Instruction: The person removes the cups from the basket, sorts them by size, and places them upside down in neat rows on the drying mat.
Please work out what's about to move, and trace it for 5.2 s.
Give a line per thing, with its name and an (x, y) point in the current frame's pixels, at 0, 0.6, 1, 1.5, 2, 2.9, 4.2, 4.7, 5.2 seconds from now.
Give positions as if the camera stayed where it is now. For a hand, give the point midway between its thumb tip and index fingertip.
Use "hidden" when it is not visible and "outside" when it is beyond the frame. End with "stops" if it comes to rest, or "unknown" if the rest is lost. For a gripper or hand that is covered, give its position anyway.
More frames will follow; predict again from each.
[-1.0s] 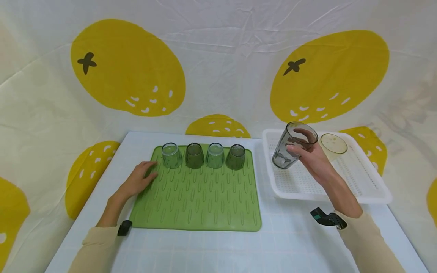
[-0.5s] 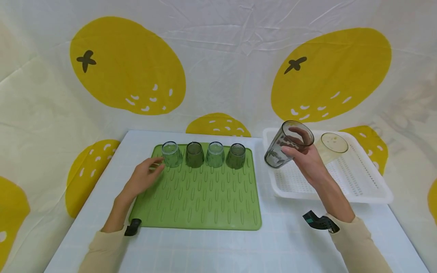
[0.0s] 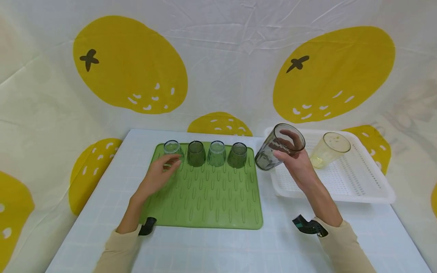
large gray glass: (279, 147) (260, 153) (249, 158) (238, 163) (234, 165) (225, 164) stops
left hand: (178, 160) (197, 160) (213, 162) (223, 163) (231, 169) (226, 159) (209, 170) (215, 177) (209, 173)
right hand: (278, 143) (256, 150) (245, 155) (234, 160) (229, 162) (219, 178) (235, 163) (228, 160) (226, 158)

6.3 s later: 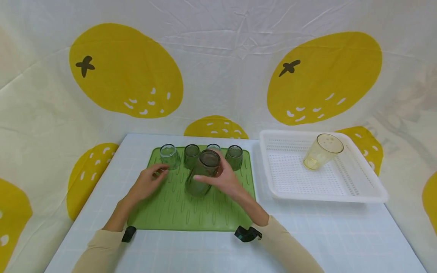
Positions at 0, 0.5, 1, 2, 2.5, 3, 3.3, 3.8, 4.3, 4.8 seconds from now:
large gray glass: (203, 173) (196, 180) (188, 190) (178, 193) stops
left hand: (166, 170) (153, 171) stops
right hand: (199, 165) (190, 173) (181, 185) (168, 191) (174, 188) (192, 180) (207, 170) (232, 156) (260, 145) (285, 137)

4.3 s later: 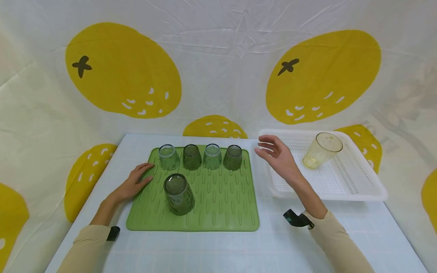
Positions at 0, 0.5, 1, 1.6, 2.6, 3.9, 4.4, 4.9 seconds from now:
large yellow glass: (322, 150) (322, 150) (322, 150) (322, 150) (320, 150) (317, 144) stops
left hand: (149, 173) (150, 173) (149, 173) (150, 174) (150, 174) (150, 173) (148, 168) (152, 160)
right hand: (259, 145) (284, 137) (313, 129) (336, 132) (331, 145) (317, 136) stops

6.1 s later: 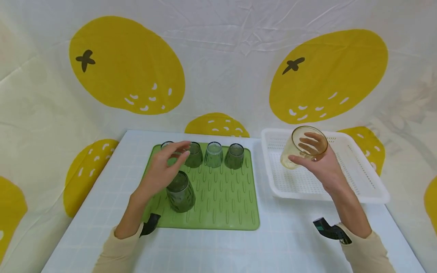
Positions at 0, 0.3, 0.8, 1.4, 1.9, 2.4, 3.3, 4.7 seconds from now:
large yellow glass: (303, 148) (296, 148) (281, 152) (257, 162) (243, 169) (239, 169) (245, 173) (239, 174)
left hand: (188, 150) (200, 153) (224, 161) (242, 168) (246, 169) (245, 167) (231, 167) (229, 184)
right hand: (299, 145) (291, 147) (274, 152) (251, 164) (241, 170) (233, 175) (257, 177) (242, 168)

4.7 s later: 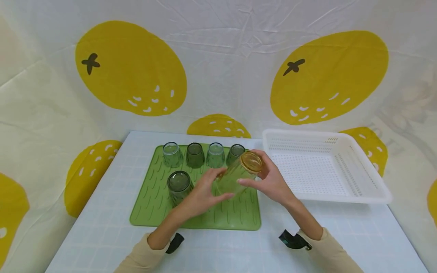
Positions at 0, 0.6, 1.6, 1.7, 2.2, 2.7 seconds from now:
large yellow glass: (240, 174) (235, 181) (234, 188) stops
left hand: (230, 184) (230, 189) (229, 188) (229, 187) (229, 181) (210, 176)
right hand: (243, 168) (234, 178) (231, 183) (233, 182) (246, 172) (272, 165)

